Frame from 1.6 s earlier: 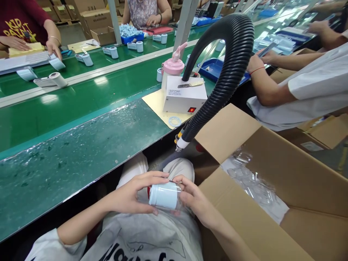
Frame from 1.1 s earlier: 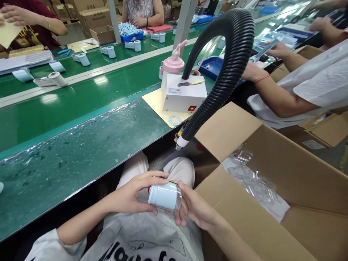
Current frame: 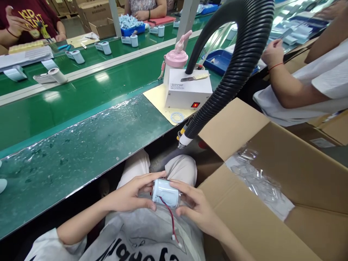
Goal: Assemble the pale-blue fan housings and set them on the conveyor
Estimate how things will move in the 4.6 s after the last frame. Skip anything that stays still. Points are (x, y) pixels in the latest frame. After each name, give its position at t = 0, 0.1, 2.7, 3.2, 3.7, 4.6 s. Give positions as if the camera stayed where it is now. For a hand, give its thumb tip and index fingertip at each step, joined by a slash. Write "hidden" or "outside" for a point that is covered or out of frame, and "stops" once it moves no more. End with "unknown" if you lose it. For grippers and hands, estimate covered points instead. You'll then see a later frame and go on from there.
pale-blue fan housing: (165, 193) (165, 192) (117, 81) stops
pale-blue fan housing: hidden hidden outside (33, 175) (81, 153) (157, 180)
clear plastic shell: (171, 194) (170, 194) (118, 84) stops
clear plastic shell: hidden hidden hidden hidden (176, 175) (166, 181)
left hand: (159, 212)/(168, 173) (159, 212)/(168, 173) (4, 195)/outside unknown

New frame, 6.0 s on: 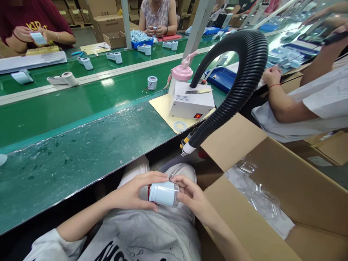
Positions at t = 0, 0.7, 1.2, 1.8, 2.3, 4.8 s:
pale-blue fan housing: (162, 194) (163, 196) (164, 193) (164, 194) hidden (125, 88)
clear plastic shell: (170, 194) (172, 198) (170, 195) (168, 196) hidden (126, 90)
left hand: (160, 215)/(171, 180) (160, 214)/(172, 185) (162, 212)/(169, 177) (162, 203)/(168, 177) unknown
right hand: (176, 193)/(170, 183) (173, 177)/(159, 194) (171, 208)/(167, 184) (170, 204)/(160, 182) (235, 173)/(226, 170) unknown

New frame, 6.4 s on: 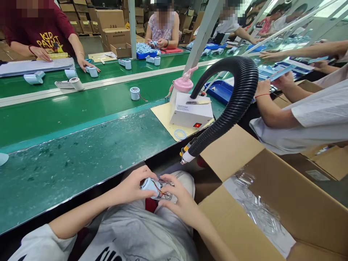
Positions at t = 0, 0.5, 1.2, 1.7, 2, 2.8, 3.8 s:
pale-blue fan housing: (151, 188) (159, 192) (161, 199) (162, 201) (163, 203) (162, 200) (177, 168)
clear plastic shell: (166, 192) (166, 193) (169, 200) (170, 203) (171, 206) (169, 203) (180, 171)
left hand: (158, 194)/(161, 183) (159, 204)/(166, 182) (158, 220)/(169, 185) (157, 221)/(169, 187) (157, 222)/(170, 190) (160, 217)/(166, 186) (178, 171)/(178, 157)
right hand: (157, 198)/(157, 198) (169, 188)/(169, 195) (170, 209)/(166, 190) (175, 198)/(169, 193) (175, 188)/(170, 198) (173, 223)/(172, 196) (173, 180)/(179, 171)

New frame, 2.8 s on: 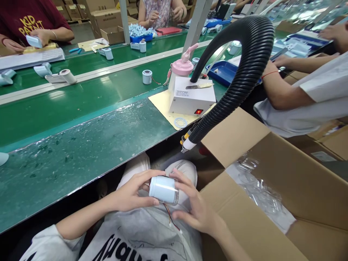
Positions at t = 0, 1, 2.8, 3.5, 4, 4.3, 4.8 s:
pale-blue fan housing: (163, 189) (183, 157) (134, 81) (133, 84) stops
pale-blue fan housing: hidden hidden hidden (6, 182) (113, 167) (147, 183) (147, 181)
clear plastic shell: (171, 191) (186, 160) (134, 84) (134, 87) stops
clear plastic shell: hidden hidden hidden hidden (179, 181) (164, 173) (165, 174)
left hand: (161, 206)/(167, 175) (179, 160)/(179, 146) (136, 97)/(128, 88) (6, 161)/outside (109, 154)/(119, 158) (156, 175)/(155, 175) (157, 166)/(156, 176)
right hand: (175, 211)/(173, 185) (175, 169)/(181, 160) unknown

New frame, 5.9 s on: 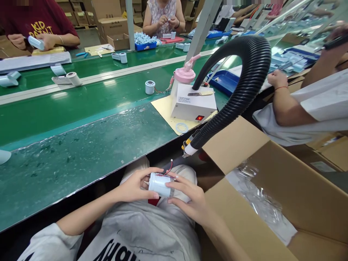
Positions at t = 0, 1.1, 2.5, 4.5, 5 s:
pale-blue fan housing: (160, 185) (162, 193) (165, 192) (141, 90) (141, 90)
clear plastic shell: (168, 187) (170, 195) (172, 194) (141, 92) (141, 92)
left hand: (160, 198)/(164, 172) (156, 213)/(168, 181) (159, 211)/(167, 175) unknown
right hand: (167, 198)/(163, 185) (173, 188)/(168, 185) (171, 206)/(166, 179) unknown

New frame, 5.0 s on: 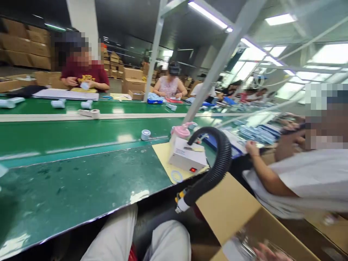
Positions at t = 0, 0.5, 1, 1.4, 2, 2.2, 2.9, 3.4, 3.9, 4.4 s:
pale-blue fan housing: hidden (90, 193) (144, 241) (139, 248) (146, 245) (150, 247) (150, 255) (150, 255) (151, 255) (152, 258)
clear plastic shell: hidden (168, 247) (161, 241) (154, 235) (156, 249) (158, 250) outside outside (161, 260) outside

